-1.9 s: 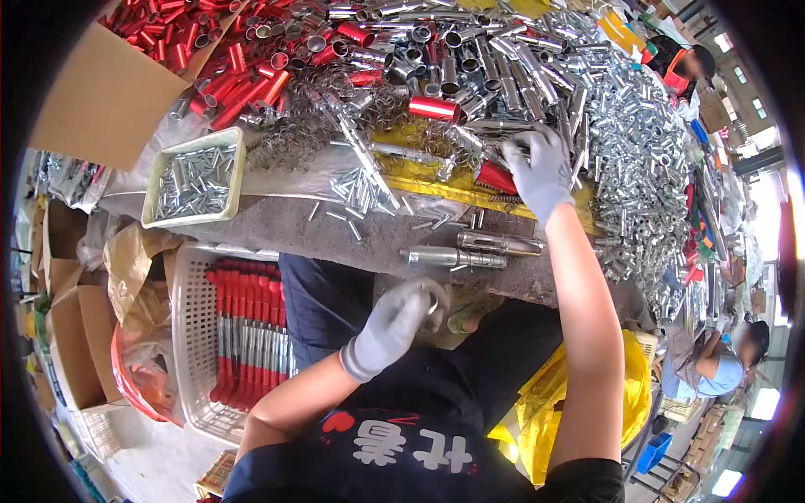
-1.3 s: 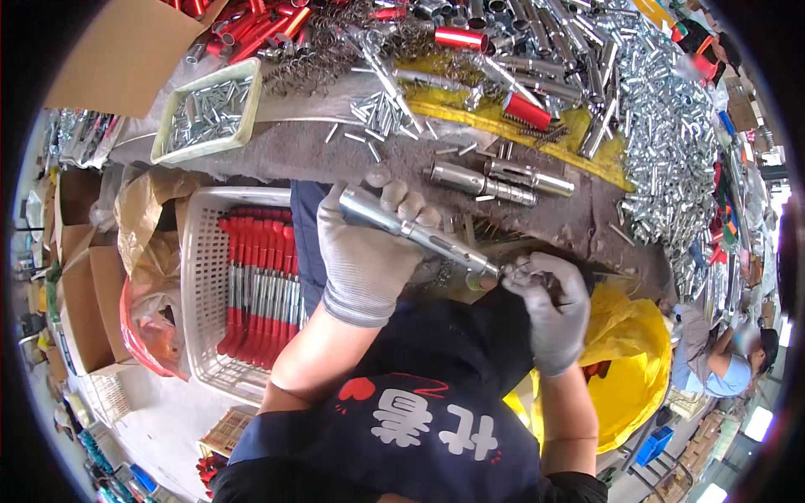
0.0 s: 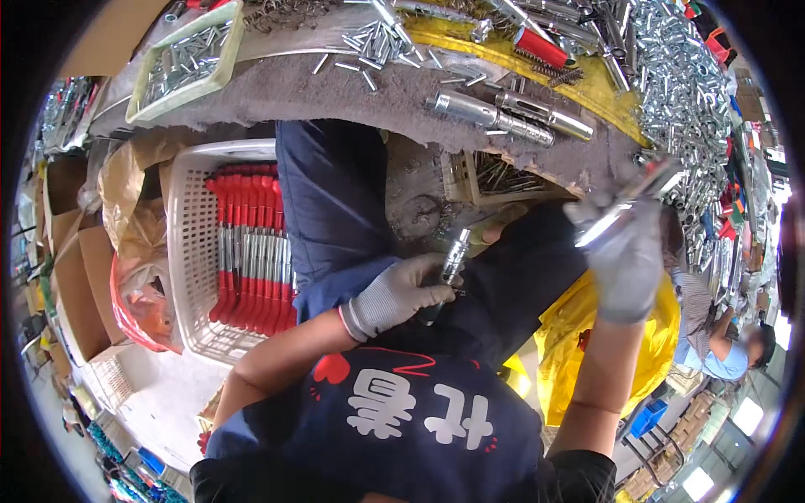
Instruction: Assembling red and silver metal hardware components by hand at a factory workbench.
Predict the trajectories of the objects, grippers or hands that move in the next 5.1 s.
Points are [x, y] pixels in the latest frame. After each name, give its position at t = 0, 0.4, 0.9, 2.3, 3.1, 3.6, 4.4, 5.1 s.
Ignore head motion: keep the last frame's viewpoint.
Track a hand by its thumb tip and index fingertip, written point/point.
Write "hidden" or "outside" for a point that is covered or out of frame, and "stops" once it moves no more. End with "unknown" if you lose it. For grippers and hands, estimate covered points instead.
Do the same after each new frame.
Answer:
silver slotted inner tube: [449, 268] [446, 309] hidden hidden hidden hidden hidden hidden
chrome outer tube: [625, 205] [485, 258] [434, 259] [428, 294] [440, 274] [469, 307] [469, 244] [424, 270]
red metal sleeve: [541, 49] [541, 49] [541, 49] [541, 49] [608, 119] [470, 252] [513, 238] [460, 196]
left hand: [450, 295]/[457, 275] [448, 323]/[453, 308] [438, 230]/[448, 227] [432, 267]/[439, 249] [432, 273]/[450, 280] [466, 309]/[471, 311] [482, 273]/[498, 217] [469, 241]/[463, 227]
right hand: [656, 205]/[622, 163] [479, 255]/[482, 233] [474, 228]/[478, 212] [432, 283]/[440, 270] [611, 135]/[621, 130] [475, 253]/[475, 238] [513, 250]/[527, 216] [619, 125]/[620, 114]

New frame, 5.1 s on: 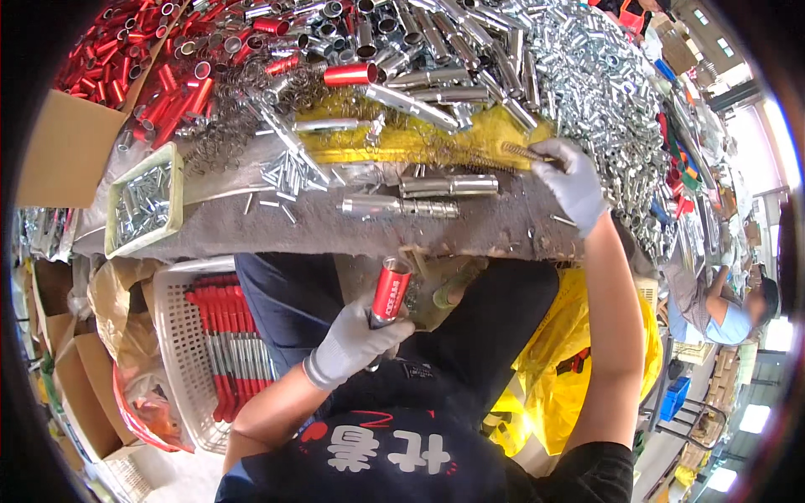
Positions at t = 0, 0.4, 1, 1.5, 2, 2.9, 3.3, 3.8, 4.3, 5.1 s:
silver slotted inner tube: hidden hidden hidden hidden hidden hidden hidden hidden [273, 304] [303, 240]
chrome outer tube: [375, 360] [404, 340] hidden hidden hidden [325, 408] [331, 432] [323, 377] [361, 338] [378, 274]
red metal sleeve: [390, 290] [435, 327] [438, 342] [370, 340] [400, 335] [356, 402] [366, 430] [366, 379] [393, 344] [437, 302]
coil spring: [521, 152] [487, 326] [439, 345] [382, 319] [428, 313] hidden hidden hidden hidden hidden
red pistol-grip handle: hidden hidden hidden hidden hidden [421, 395] [458, 372] [443, 390] [450, 375] [498, 329]
left hand: [408, 327]/[401, 315] [427, 352]/[416, 337] [452, 349]/[456, 342] [394, 350]/[369, 339] [416, 355]/[393, 338] [355, 428]/[344, 408] [358, 462]/[350, 445] [331, 375]/[330, 355] [345, 330]/[342, 321] [361, 273]/[352, 231]
right hand: [535, 164]/[534, 152] [504, 329]/[499, 314] [575, 367]/[578, 363] [538, 224]/[532, 214] [600, 333]/[596, 320] [425, 394]/[396, 389] [433, 421]/[413, 440] [431, 399]/[418, 362] [442, 367]/[420, 360] [468, 357]/[467, 297]

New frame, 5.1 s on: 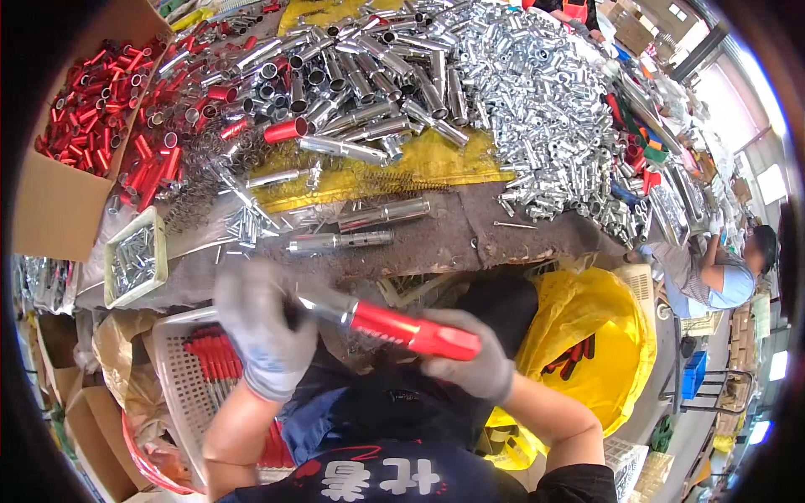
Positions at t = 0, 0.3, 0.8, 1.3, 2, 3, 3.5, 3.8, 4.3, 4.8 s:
silver slotted inner tube: [252, 281] [257, 243] [398, 321] [405, 324] [361, 387] [356, 410] [336, 378] [325, 359] [309, 331] hidden
chrome outer tube: [324, 304] [300, 299] hidden hidden hidden hidden hidden hidden [334, 340] hidden
red metal sleeve: [384, 324] [333, 330] hidden hidden hidden hidden [295, 421] [276, 409] [368, 351] [424, 354]
red pistol-grip handle: [447, 342] [357, 352] [314, 355] [303, 346] [255, 400] [254, 427] [257, 423] [237, 417] [412, 375] [452, 360]
small silver nozzle: hidden hidden [455, 265] [439, 296] [395, 366] [379, 399] [390, 386] hidden hidden hidden
left hand: [310, 306]/[295, 270] [242, 271]/[305, 256] [397, 349]/[400, 300] [409, 341]/[415, 298] [363, 409]/[369, 365] [361, 424]/[364, 384] [377, 413]/[373, 374] [353, 380]/[332, 336] [286, 306]/[298, 306] [398, 331]/[409, 331]
right hand: [422, 372]/[417, 316] [493, 186]/[486, 176] [474, 241]/[460, 236] [493, 180]/[482, 175] [444, 350]/[427, 337] [393, 394]/[379, 376] [392, 374]/[391, 377] [375, 348]/[375, 341] [412, 378]/[404, 362] [431, 371]/[435, 353]

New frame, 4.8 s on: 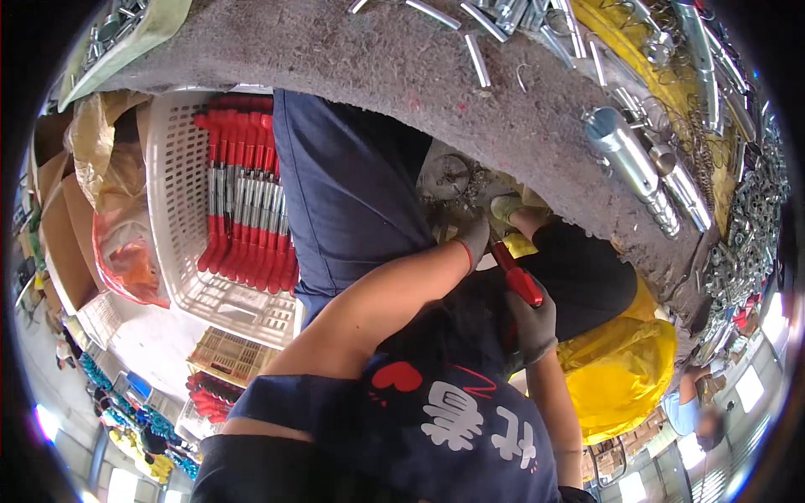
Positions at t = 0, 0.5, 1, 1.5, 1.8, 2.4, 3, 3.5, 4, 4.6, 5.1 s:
red metal sleeve: [503, 258] [485, 228] [411, 208] [297, 184] [222, 172] hidden hidden hidden hidden hidden hidden
red pistol-grip handle: [526, 288] [502, 250] [516, 268] [541, 301] [186, 138] [310, 146] hidden hidden hidden hidden hidden
silver slotted inner tube: [630, 167] [630, 167] [630, 167] [630, 167] [630, 167] [630, 167] [649, 202] [580, 294] [465, 311] [461, 345] hidden
chrome outer tube: hidden hidden hidden hidden hidden hidden hidden hidden [765, 289] [489, 315] [459, 311]
left hand: [486, 207]/[494, 212] [477, 185]/[490, 192] [506, 230]/[498, 216] [529, 279]/[539, 240] [215, 177]/[229, 160] [313, 171]/[306, 164] [589, 241]/[676, 210] [612, 322]/[601, 257] [472, 321]/[479, 304] [448, 349]/[471, 299] [475, 279]/[482, 265]
right hand: [511, 295]/[521, 274] [488, 260]/[499, 239] [466, 255]/[470, 236] [580, 319]/[547, 284] [682, 221]/[695, 186] [657, 233]/[677, 208] [634, 222]/[657, 209] [710, 104]/[721, 91] [780, 312]/[772, 230] [486, 327]/[479, 310] [635, 123]/[634, 115]

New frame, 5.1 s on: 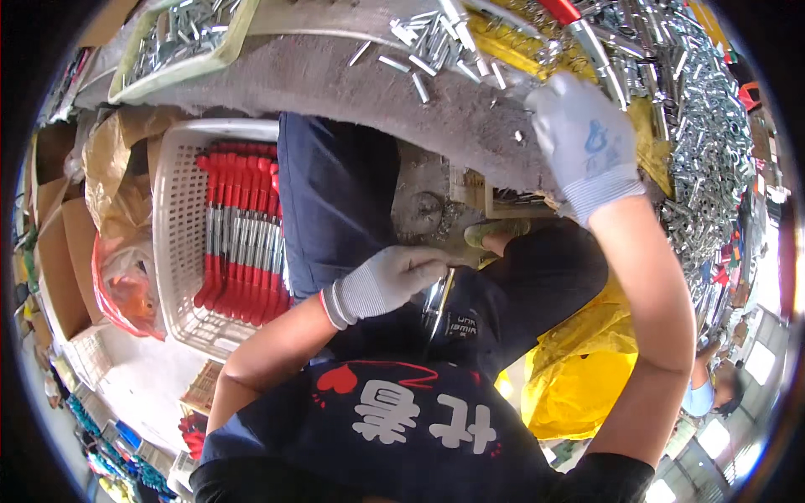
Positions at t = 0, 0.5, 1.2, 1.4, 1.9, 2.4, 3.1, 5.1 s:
chrome outer tube: [438, 302] [432, 308] [425, 305] [428, 292] [469, 319] [504, 288] [483, 294] hidden
red metal sleeve: [560, 9] [560, 9] [560, 9] outside [511, 242] [575, 303] [506, 225] [473, 300]
left hand: [445, 268]/[452, 261] [435, 283]/[444, 272] [430, 314]/[434, 256] [433, 293]/[438, 263] [459, 327]/[466, 322] [497, 307]/[489, 292] [526, 277]/[517, 257] [470, 314]/[467, 288]
right hand: [543, 112]/[541, 106] [522, 243]/[513, 233] [471, 260]/[479, 240] [546, 5]/outside [506, 242]/[517, 211] [553, 308]/[585, 293] [625, 145]/[627, 132] [600, 403]/[601, 384]

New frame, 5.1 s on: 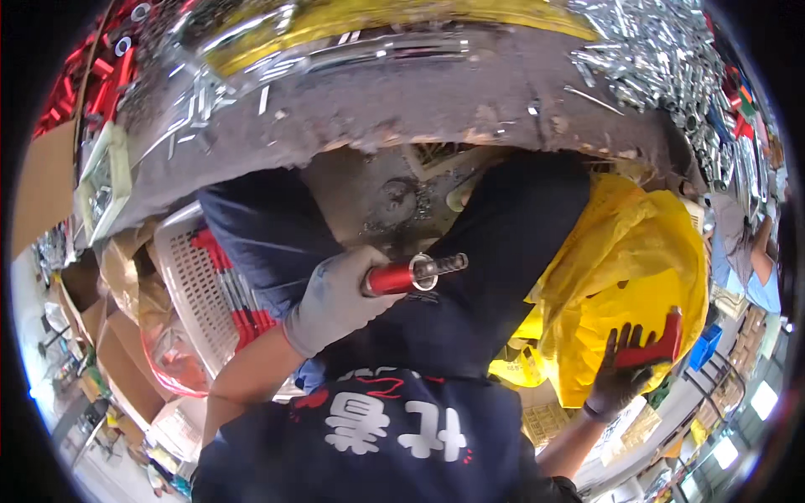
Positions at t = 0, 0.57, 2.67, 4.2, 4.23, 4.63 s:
silver slotted inner tube: hidden hidden [225, 226] [337, 251] [344, 249] [350, 252]
chrome outer tube: hidden [299, 332] [311, 247] hidden hidden hidden
red metal sleeve: [398, 278] [319, 330] [341, 259] hidden hidden hidden
red pistol-grip handle: [655, 346] [392, 331] [416, 298] [242, 291] [244, 290] [218, 281]
small silver nozzle: hidden hidden hidden [419, 131] [369, 183] [391, 215]
left hand: [401, 294]/[385, 268] [331, 348]/[319, 324] [309, 249]/[307, 233] [323, 299]/[361, 223] [336, 301]/[364, 219] [358, 279]/[351, 204]
right hand: [648, 351]/[647, 325] [406, 337]/[368, 308] [406, 303]/[403, 265] [436, 91]/[415, 77] [391, 156]/[372, 135] [378, 194]/[365, 155]

